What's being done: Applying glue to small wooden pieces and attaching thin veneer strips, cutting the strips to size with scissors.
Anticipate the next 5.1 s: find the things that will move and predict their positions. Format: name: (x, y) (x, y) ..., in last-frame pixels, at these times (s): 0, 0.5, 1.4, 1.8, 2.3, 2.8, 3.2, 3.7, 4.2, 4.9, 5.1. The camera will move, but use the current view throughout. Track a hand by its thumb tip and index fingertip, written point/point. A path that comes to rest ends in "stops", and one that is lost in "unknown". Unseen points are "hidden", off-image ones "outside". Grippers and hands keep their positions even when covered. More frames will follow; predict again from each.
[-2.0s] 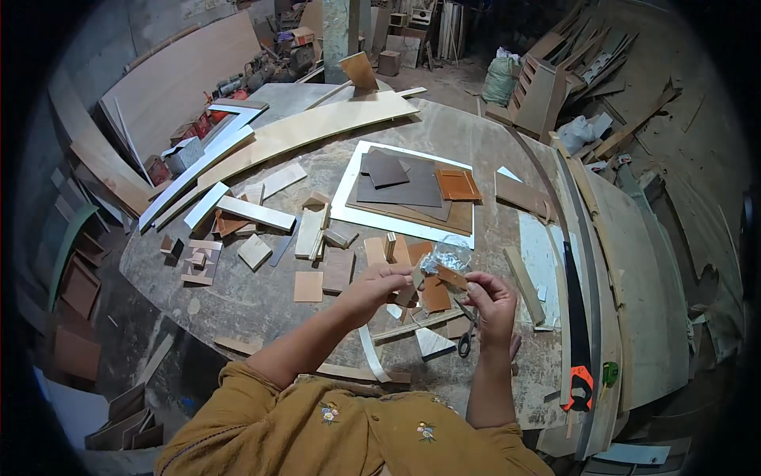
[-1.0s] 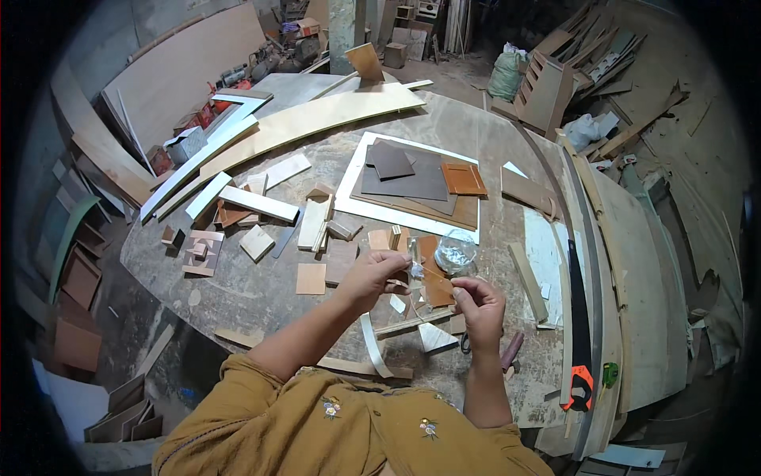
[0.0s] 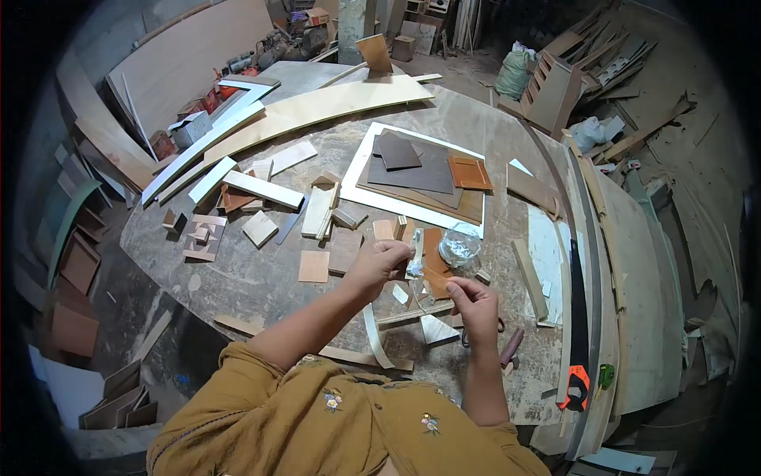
small wooden block: (415, 253) (413, 245) (433, 267) (430, 267) hidden hidden hidden (443, 222) (452, 226) (440, 249) (442, 261)
short brown glue spreader strip: (441, 280) (454, 275) (476, 241) (458, 249) (460, 253) (463, 253) (466, 251) (485, 246) (478, 260) (472, 305) (468, 309)
left hand: (411, 248)/(407, 261) (410, 240)/(403, 255) (438, 257)/(439, 258) (433, 264)/(431, 266) (433, 267)/(434, 265) (434, 268)/(433, 268) (433, 266)/(434, 266) (439, 218)/(437, 232) (446, 220)/(443, 239) (435, 237)/(441, 255) (437, 246)/(441, 266)
right hand: (451, 285)/(447, 282) (471, 280)/(467, 279) (488, 238)/(488, 239) (468, 244)/(469, 246) (473, 251)/(472, 254) (476, 253)/(475, 255) (481, 252)/(479, 253) (500, 261)/(498, 250) (496, 282)/(499, 262) (503, 330)/(495, 308) (498, 333)/(492, 311)

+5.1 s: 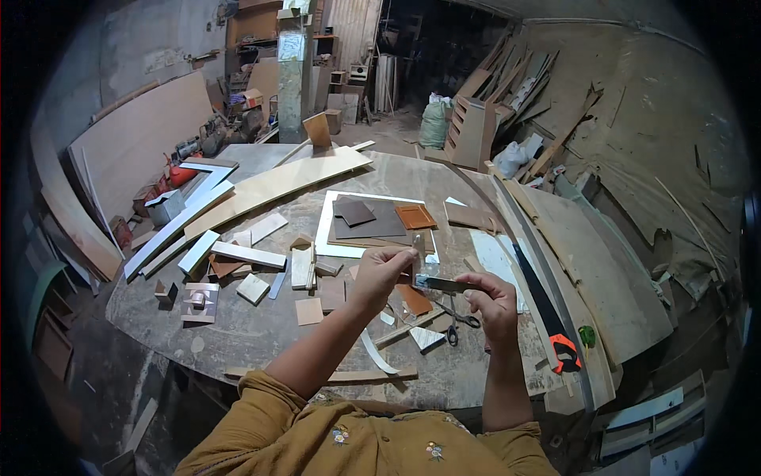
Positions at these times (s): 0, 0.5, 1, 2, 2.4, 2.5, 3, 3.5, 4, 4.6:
small wooden block: (417, 258) (409, 266) (385, 269) (364, 288) (366, 287) (364, 284) (357, 288) (357, 284) (357, 284) (343, 295)
short brown glue spreader strip: (445, 284) (437, 289) (420, 305) (392, 276) (395, 277) (396, 279) (386, 294) (381, 304) (387, 296) (435, 265)
left hand: (411, 249)/(417, 263) (405, 258)/(404, 277) (379, 262)/(384, 275) (358, 282)/(365, 292) (361, 280)/(370, 283) (359, 277)/(369, 281) (354, 275)/(358, 285) (350, 273)/(356, 283) (349, 273)/(352, 287) (338, 285)/(341, 295)
right hand: (471, 293)/(461, 280) (460, 300)/(452, 288) (444, 313)/(435, 302) (412, 289)/(407, 276) (414, 293)/(410, 279) (414, 293)/(408, 280) (406, 303)/(397, 291) (403, 309)/(392, 299) (406, 303)/(397, 293) (445, 266)/(443, 258)

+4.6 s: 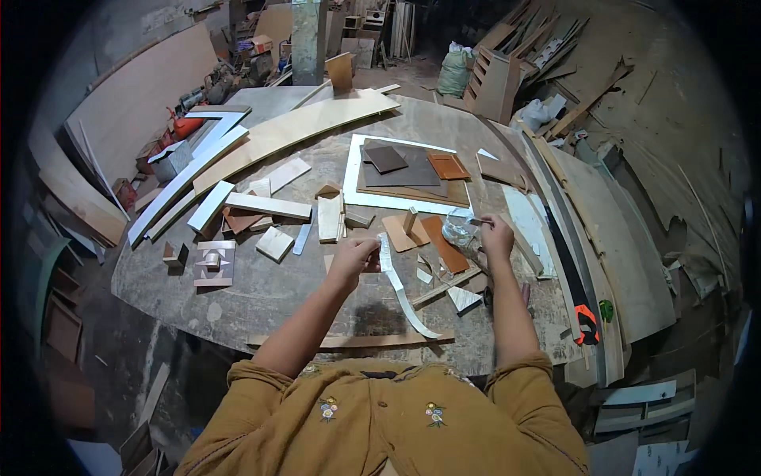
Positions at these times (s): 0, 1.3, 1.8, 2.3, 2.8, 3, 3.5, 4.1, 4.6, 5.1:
small wooden block: (382, 252) (395, 248) (396, 248) (394, 255) (392, 248) (388, 241) (403, 230) (411, 226) (415, 222) (413, 220)
left hand: (377, 241)/(380, 252) (392, 245)/(392, 251) (395, 244)/(394, 250) (392, 240)/(399, 249) (394, 245)/(394, 240) (393, 242)/(393, 233) (408, 237)/(402, 226) (407, 230)/(403, 223) stops
right hand: (485, 224)/(483, 215) (405, 258)/(406, 252) (408, 256)/(409, 250) (420, 223)/(423, 225) (419, 219)/(422, 221) (419, 219)/(423, 220) (418, 221)/(419, 223) (425, 218)/(425, 208) (415, 229)/(415, 215) (405, 224)/(413, 212)

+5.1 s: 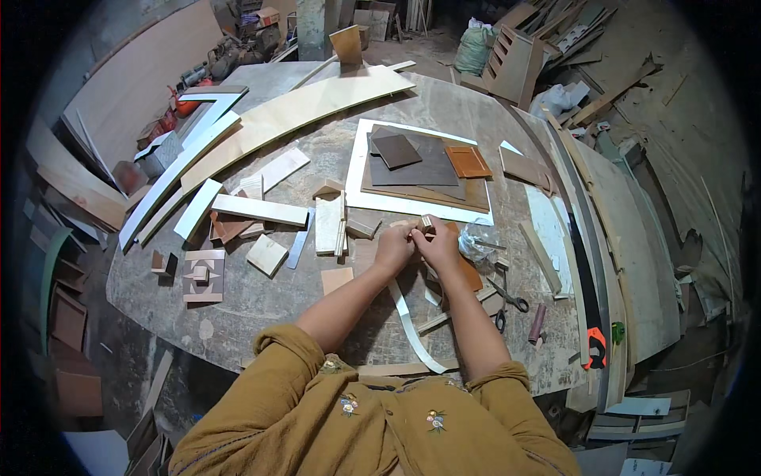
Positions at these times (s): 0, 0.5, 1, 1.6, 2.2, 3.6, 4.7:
left hand: (416, 235)/(419, 226) (420, 236)/(420, 228) (408, 230)/(406, 212) (412, 242)/(421, 238) (413, 250)/(424, 235) (418, 258)/(429, 242) (393, 270)/(378, 236)
right hand: (416, 231)/(426, 216) (420, 226)/(428, 217) (423, 225)/(428, 223) (425, 226)/(430, 221) (420, 230)/(428, 214) (433, 241)/(428, 233) (416, 242)/(428, 215)

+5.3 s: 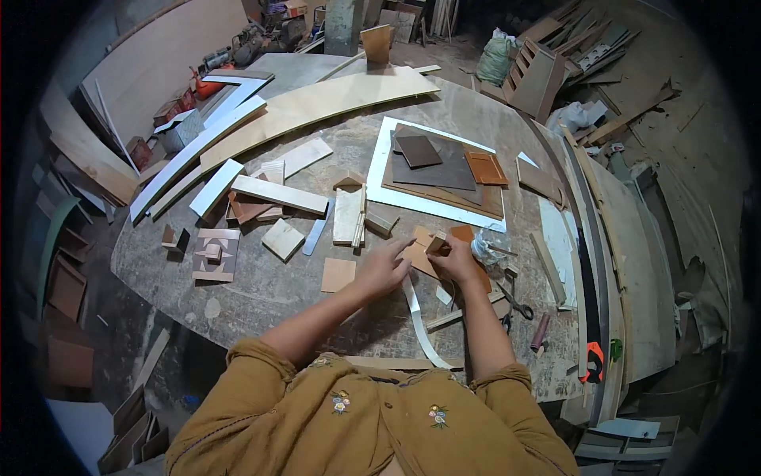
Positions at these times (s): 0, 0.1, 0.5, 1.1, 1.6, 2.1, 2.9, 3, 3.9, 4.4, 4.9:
left hand: (406, 260)/(408, 239) (416, 252)/(419, 229) (425, 249)/(426, 235) (424, 248)/(424, 236) (425, 244)/(427, 227) (424, 241)/(429, 228) (423, 243)/(429, 228) (424, 242)/(430, 228) (419, 239)/(429, 223) (380, 246)/(379, 236) (340, 313)/(344, 314)
right hand: (425, 255)/(432, 241) (425, 255)/(433, 244) (429, 255)/(431, 240) (427, 258)/(430, 238) (429, 249)/(433, 228) (435, 246)/(436, 229) (430, 253)/(435, 244) (429, 253)/(434, 246) (432, 255)/(435, 238) (459, 265)/(464, 258) (463, 338)/(464, 336)

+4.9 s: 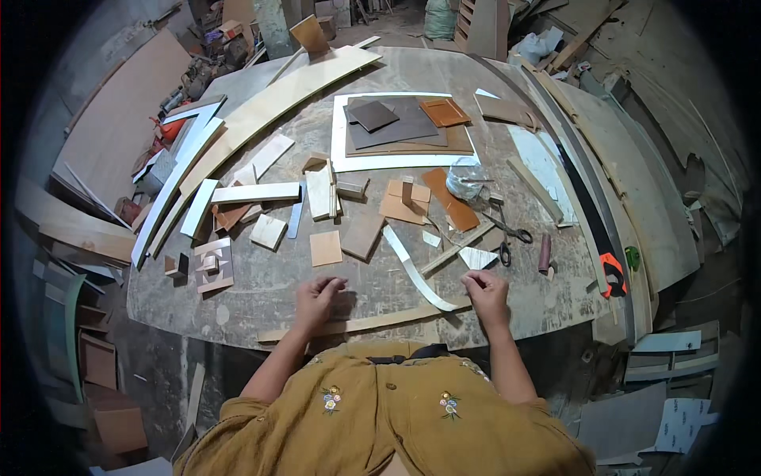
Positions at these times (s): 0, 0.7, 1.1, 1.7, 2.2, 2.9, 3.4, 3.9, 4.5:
long curved white veneer strip: (413, 273) (413, 273) (409, 259) (432, 309) (469, 282) (477, 270) (476, 207) (462, 207) (455, 169)
left hand: (338, 282)/(343, 283) (364, 293)/(357, 305) (357, 301)/(358, 299) (382, 266)/(385, 258) (420, 262)/(427, 254) (451, 280)/(452, 258) (433, 247)/(436, 247) (437, 245)/(443, 246) (428, 212)/(436, 209)
right hand: (466, 278)/(468, 276) (475, 282)/(482, 292) (406, 258)/(414, 250) (414, 285)/(413, 285) (471, 277)/(470, 282) (473, 261)/(465, 266) (501, 231)/(495, 231) (462, 229)/(457, 237) (506, 259)/(517, 236)

